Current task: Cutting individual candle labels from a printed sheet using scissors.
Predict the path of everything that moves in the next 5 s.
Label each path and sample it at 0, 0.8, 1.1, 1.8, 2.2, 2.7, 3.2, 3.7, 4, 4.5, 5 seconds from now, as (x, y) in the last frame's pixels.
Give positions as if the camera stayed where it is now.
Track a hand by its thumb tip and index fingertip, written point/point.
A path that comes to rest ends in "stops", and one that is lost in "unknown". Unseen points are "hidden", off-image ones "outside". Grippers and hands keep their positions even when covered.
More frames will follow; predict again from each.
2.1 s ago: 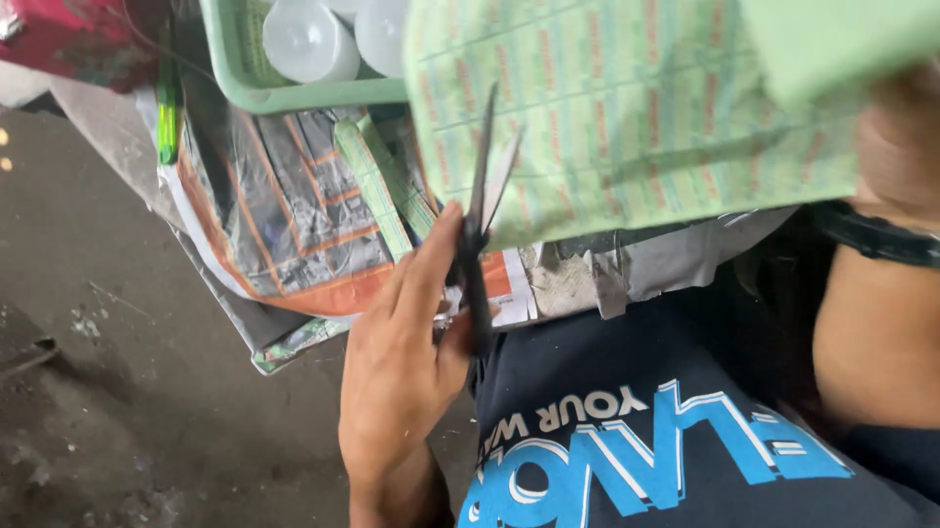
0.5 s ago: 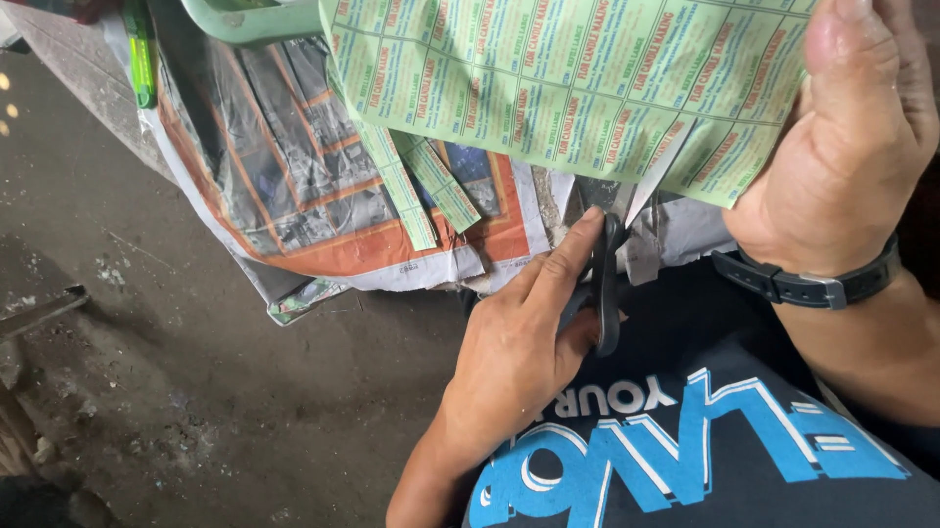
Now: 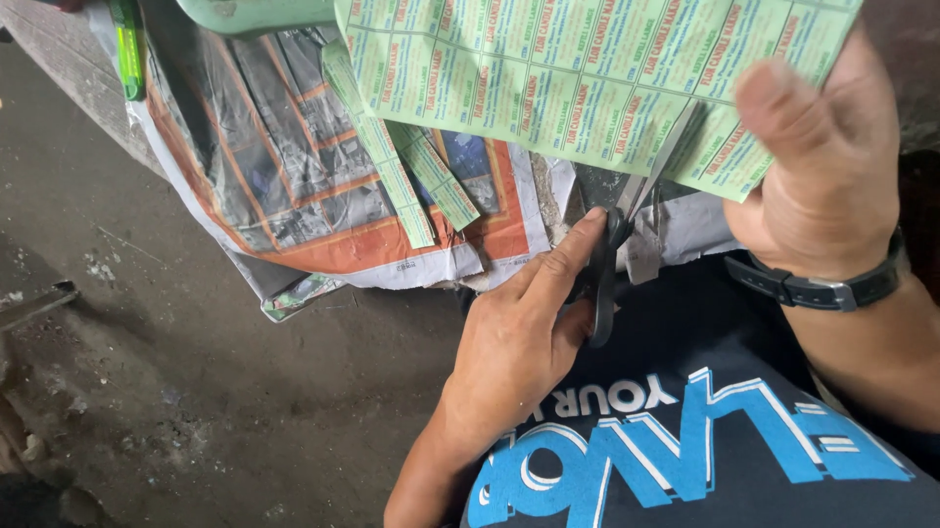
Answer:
black-handled scissors: (620, 224) (624, 220) (628, 211) (630, 203) (627, 241) (642, 214) (635, 221) (616, 274) (617, 276) (616, 282) (614, 286)
large green label sheet: (580, 81) (588, 84) (584, 87) (581, 95) (583, 103) (572, 105) (565, 115) (567, 118) (568, 119) (567, 122) (561, 125)
left hand: (575, 317)/(594, 215) (581, 304)/(595, 213) (583, 298)/(592, 206) (593, 281)/(592, 201) (592, 288)/(603, 212) (589, 282)/(601, 200) (585, 275)/(597, 221) (590, 271)/(603, 209) (593, 264)/(601, 213) (591, 265)/(606, 201) (596, 258)/(606, 213)
right hand: (748, 79)/outside (684, 119)/(693, 11) (678, 122)/(693, 11) (651, 155)/(628, 110) (741, 72)/outside (722, 89)/outside (695, 104)/(691, 21) unknown

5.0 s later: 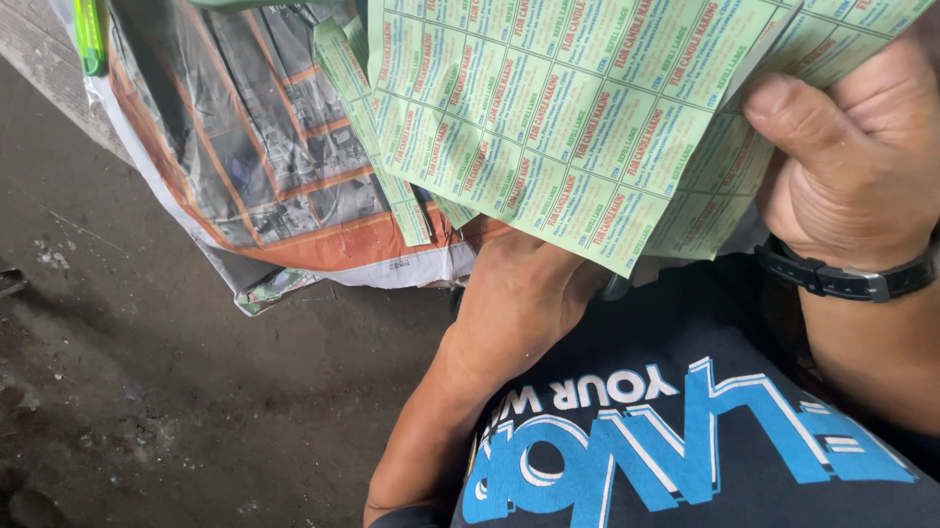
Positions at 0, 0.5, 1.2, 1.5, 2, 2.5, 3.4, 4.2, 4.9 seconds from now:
black-handled scissors: (618, 286) (619, 291) hidden hidden hidden hidden (513, 203) (625, 155) hidden
large green label sheet: (573, 117) (567, 122) (558, 130) (557, 137) (555, 141) (557, 140) (716, 1) (858, 64) outside
left hand: (598, 257)/(614, 211) (594, 257)/(612, 225) (607, 247)/(622, 203) (598, 240)/(620, 201) (597, 236)/(611, 207) (598, 241)/(609, 200) (568, 304)/(542, 199) (648, 340)/(655, 198) (690, 181)/outside
right hand: (757, 83)/outside (778, 52)/outside (776, 64)/outside (773, 67)/outside (763, 75)/outside (764, 77)/outside outside outside outside

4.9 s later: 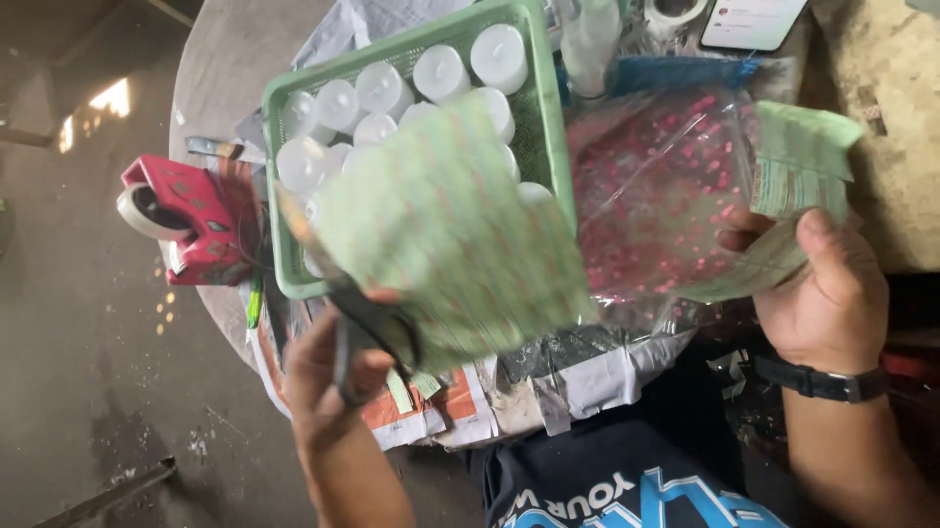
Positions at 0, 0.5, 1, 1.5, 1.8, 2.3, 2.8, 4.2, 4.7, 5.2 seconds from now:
black-handled scissors: (341, 290) (326, 345) (314, 392) (303, 434) (418, 455) (464, 453) (497, 462) (409, 446) (423, 444) (458, 465)
wide green label strip: (793, 191) (766, 265) (712, 276) (515, 336) (492, 367) (502, 389) (513, 379) (495, 373) (574, 337) hidden
white cylindrical candle: (466, 305) (466, 305) (466, 305) (466, 305) (466, 305) (466, 305) (466, 305) (466, 305) (558, 282) hidden
right hand: (809, 218)/(781, 189) (765, 311)/(753, 283) (726, 320)/(727, 280) (532, 362)/(525, 315) (500, 391)/(493, 339) (514, 399)/(508, 381) (525, 403)/(517, 361) (480, 354)/(486, 284) (576, 337)/(569, 268) unknown

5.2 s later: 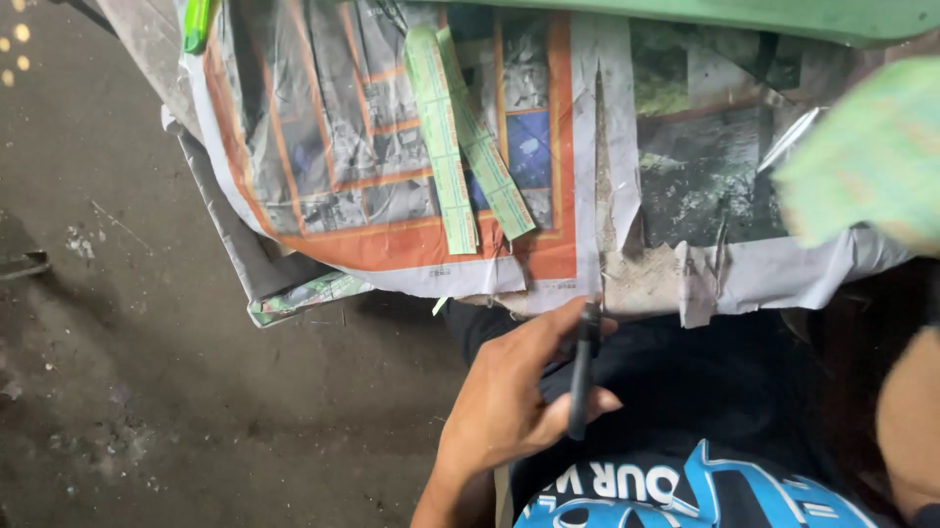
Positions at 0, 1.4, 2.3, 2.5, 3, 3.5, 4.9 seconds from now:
black-handled scissors: (589, 326) (534, 182) (619, 274) (634, 288) (640, 271) (643, 259) (644, 279)
wide green label strip: hidden (722, 227) (826, 187) (843, 166) (823, 163) (832, 166) (816, 150)
left hand: (617, 402)/(595, 302) (621, 245)/(581, 184) (657, 343)/(620, 254) (667, 369)/(623, 268) (669, 331)/(609, 253) (669, 324)/(608, 248) (683, 357)/(618, 260)

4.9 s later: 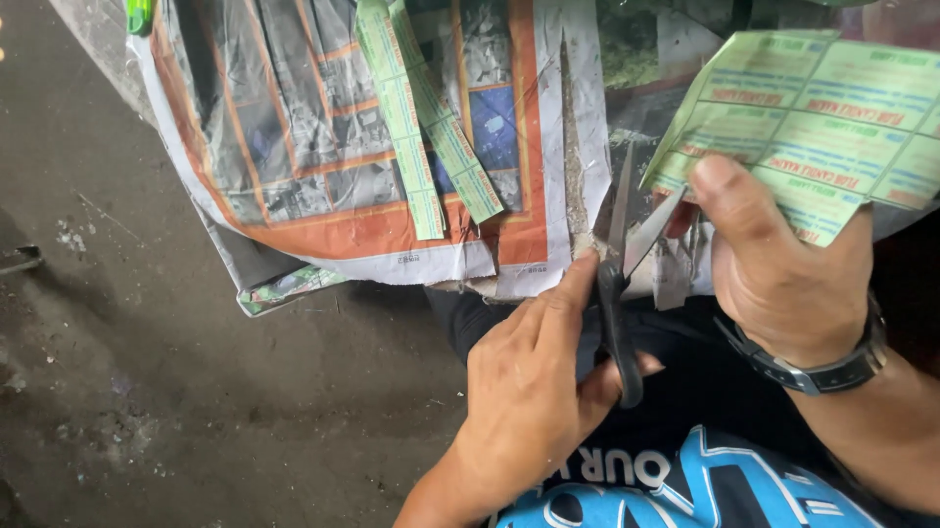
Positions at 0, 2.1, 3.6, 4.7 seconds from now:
black-handled scissors: (613, 276) hidden (615, 261) (612, 254)
wide green label strip: (801, 129) hidden (794, 168) (783, 179)
left hand: (653, 358)/(584, 255) (623, 331)/(622, 296) (633, 322)/(574, 253) (629, 313)/(574, 249)

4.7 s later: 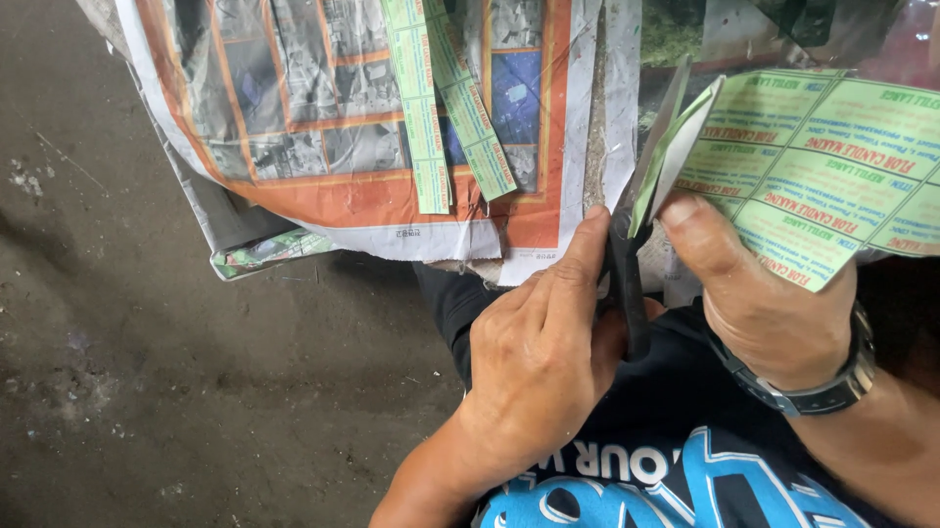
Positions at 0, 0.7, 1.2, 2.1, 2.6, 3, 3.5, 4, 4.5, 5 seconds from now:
black-handled scissors: (627, 227) (620, 221) (578, 219) (600, 271) (636, 241) (643, 226) (645, 223) (644, 214) (644, 201) (638, 201)
wide green label strip: (808, 164) (796, 190) (786, 152) (866, 50) (793, 57) (780, 60) (788, 60) (784, 69) (776, 73) (770, 79)
left hand: (637, 292)/(588, 218) (623, 288)/(580, 212) (626, 295)/(556, 195) (639, 364)/(572, 253) (675, 335)/(609, 222) (673, 321)/(617, 208) (664, 308)/(616, 204) (651, 305)/(617, 196) (642, 296)/(617, 186) (646, 285)/(611, 189)
right hand: (685, 213)/(699, 173) (676, 218)/(689, 194) (663, 224)/(700, 159) (810, 112)/(778, 142) (730, 112)/(674, 175) (717, 114)/(681, 182) (713, 113)/(682, 199) (703, 121)/(678, 195) (691, 127)/(664, 175) (678, 135)/(648, 169)

